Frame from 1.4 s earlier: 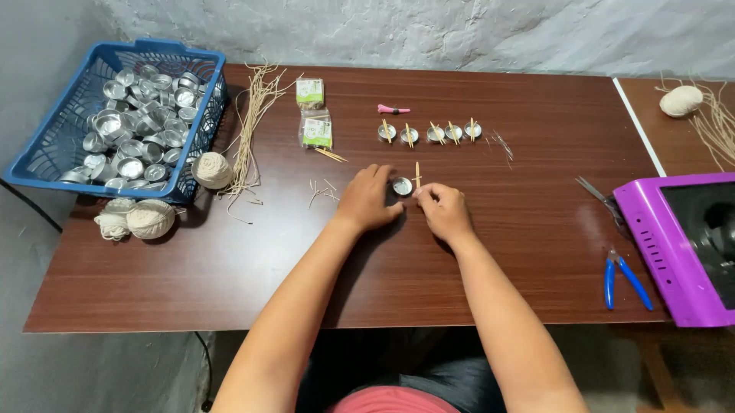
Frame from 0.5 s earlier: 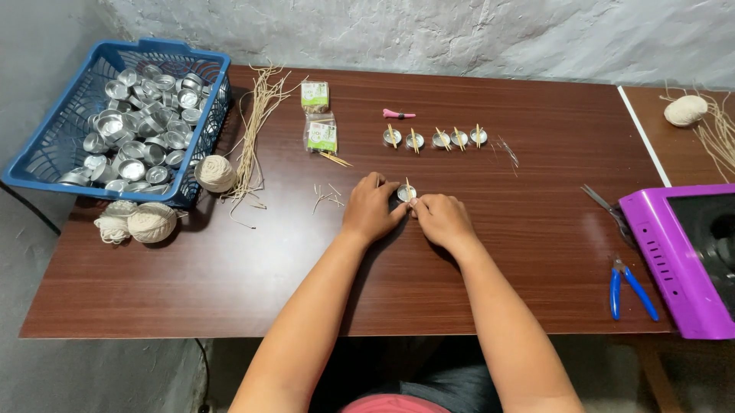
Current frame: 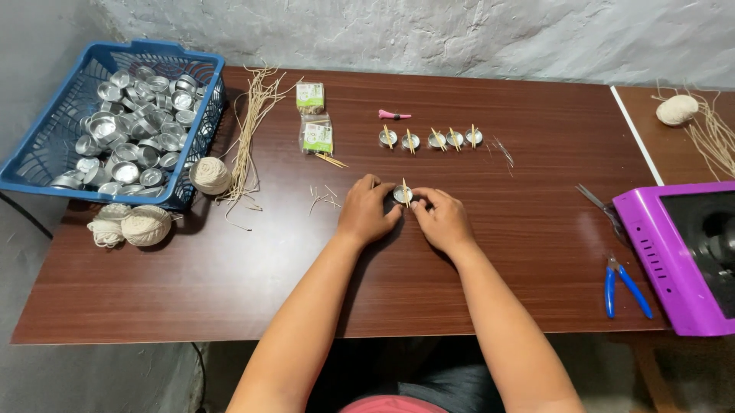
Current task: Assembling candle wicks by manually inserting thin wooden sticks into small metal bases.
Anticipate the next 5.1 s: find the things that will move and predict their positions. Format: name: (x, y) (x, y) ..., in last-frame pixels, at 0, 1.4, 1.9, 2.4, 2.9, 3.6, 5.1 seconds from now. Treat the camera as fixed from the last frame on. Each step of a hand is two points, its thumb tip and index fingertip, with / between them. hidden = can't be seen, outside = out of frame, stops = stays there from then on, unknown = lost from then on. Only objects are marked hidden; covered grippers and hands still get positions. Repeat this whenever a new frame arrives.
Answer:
small round metal candle cup: (402, 195) (403, 196) (402, 196) (401, 192) (394, 174) (395, 170) (394, 167)
tied wooden sticks with wick: (405, 193) (405, 196) (403, 195) (401, 191) (392, 173) (393, 169) (393, 165)
left hand: (399, 208)/(393, 187) (404, 214)/(395, 190) (396, 208)/(391, 188) (392, 205)/(391, 190) (383, 202)/(385, 185) (383, 203)/(385, 187) (196, 113)/(195, 106)
right hand: (416, 205)/(413, 193) (409, 203)/(404, 183) (415, 208)/(409, 190) (405, 204)/(406, 185) (396, 184)/(397, 166) (397, 182)/(401, 162) (440, 183)/(434, 206)

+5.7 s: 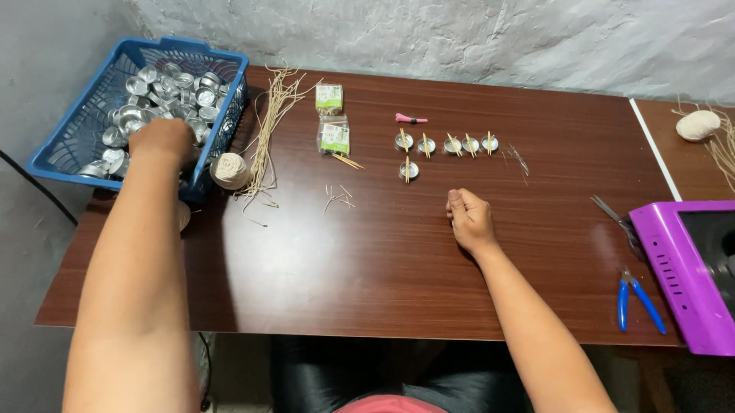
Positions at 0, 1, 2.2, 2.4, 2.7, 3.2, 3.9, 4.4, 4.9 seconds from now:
pair of thin wooden sticks: (348, 162) (348, 162) hidden hidden hidden (347, 167) (348, 167) (346, 170) (389, 166)
left hand: (183, 150)/(184, 146) (325, 206)/(322, 191) (342, 169)/(347, 167) (341, 163)/(342, 166) (339, 163)/(338, 160) (335, 163)/(335, 160) (340, 172)/(340, 167) (337, 168)/(331, 170) (385, 177)/(392, 180)
right hand: (453, 189)/(447, 211) (446, 190)/(442, 211) (448, 192)/(443, 210) (449, 191)/(443, 211) (448, 192)/(444, 210) (449, 191)/(443, 210) (448, 191)/(442, 210) (447, 191)/(442, 210) (437, 198)/(435, 203)

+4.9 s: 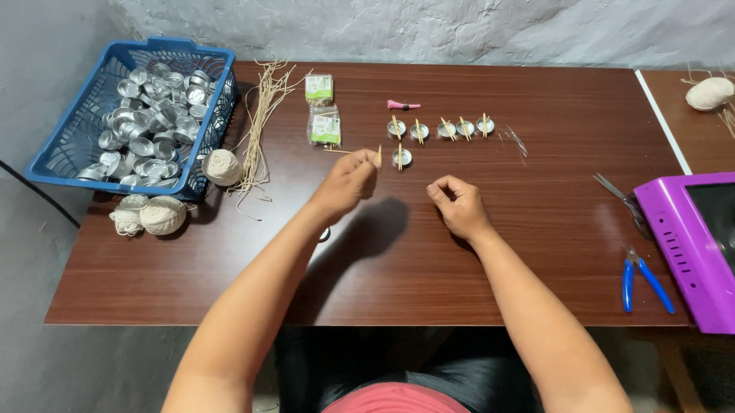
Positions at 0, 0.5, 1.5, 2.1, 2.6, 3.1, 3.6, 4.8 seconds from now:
pair of thin wooden sticks: (379, 155) (407, 189) (404, 201) (408, 198) (406, 205) stops
short cream wick piece: hidden hidden hidden (387, 197) (397, 189) (402, 194) (409, 203) hidden
left hand: (375, 166)/(382, 169) (405, 194)/(407, 191) (408, 202)/(411, 197) (402, 206)/(405, 188) (393, 193)/(395, 186) (399, 194)/(401, 194) (407, 203)/(407, 198) (407, 206)/(407, 201)
right hand: (431, 185)/(429, 190) (405, 203)/(404, 184) (408, 207)/(409, 187) (408, 206)/(416, 185) (409, 209)/(415, 187) (411, 210)/(417, 185) (410, 210)/(416, 191) (408, 210)/(408, 202)

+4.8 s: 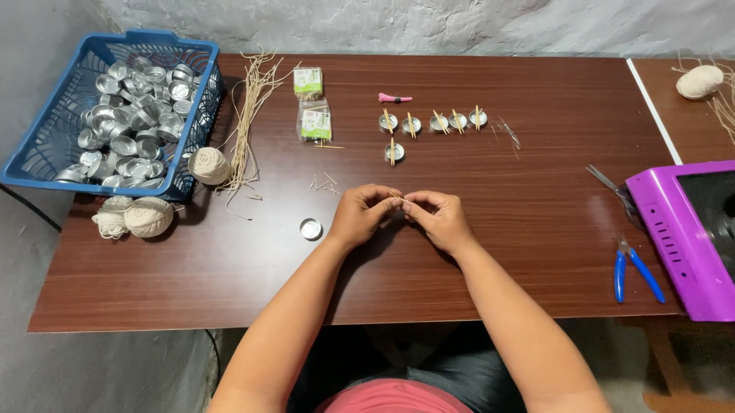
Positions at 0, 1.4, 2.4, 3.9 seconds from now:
pair of thin wooden sticks: (403, 203) (407, 182) (396, 183) (415, 206)
left hand: (401, 201)/(401, 197) (409, 193)/(410, 188) (402, 189)/(404, 187) (416, 206)/(419, 205)
right hand: (402, 205)/(402, 197) (412, 187)/(410, 185) (406, 203)/(409, 199) (413, 196)/(411, 199)

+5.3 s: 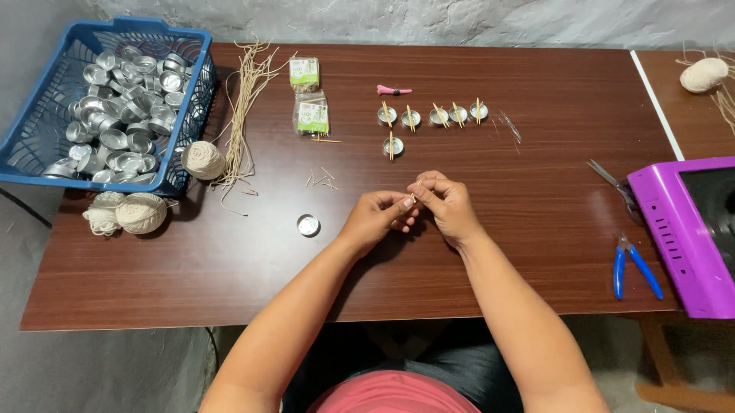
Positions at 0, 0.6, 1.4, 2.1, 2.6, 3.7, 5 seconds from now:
left hand: (413, 199)/(416, 200) (409, 201)/(413, 202) (405, 213)/(403, 211) (409, 214)/(407, 211) (409, 209)/(414, 205) stops
right hand: (413, 187)/(412, 197) (409, 190)/(410, 202) (407, 198)/(404, 198) (414, 203)/(410, 200) (416, 195)/(412, 195) (523, 165)/(525, 151) (473, 285)/(482, 258)

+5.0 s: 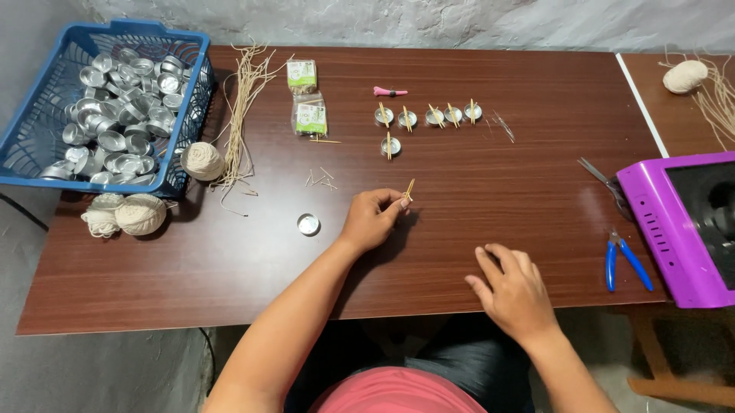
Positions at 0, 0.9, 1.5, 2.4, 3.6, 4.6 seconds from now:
pair of thin wooden sticks: (409, 192) (414, 195) (415, 200) (415, 199) (417, 201) (434, 216)
thin metal tie wire: hidden hidden (419, 196) hidden hidden (428, 211)
left hand: (405, 202)/(409, 200) (411, 204)/(416, 202) (412, 206)/(417, 208) (409, 202)/(416, 188) (407, 206)/(417, 193) (413, 218)/(428, 220)
right hand: (471, 279)/(478, 252) (478, 246)/(473, 243) (422, 195)/(417, 192) (418, 192)/(417, 195) (427, 194)/(422, 196) (433, 209)/(430, 209)

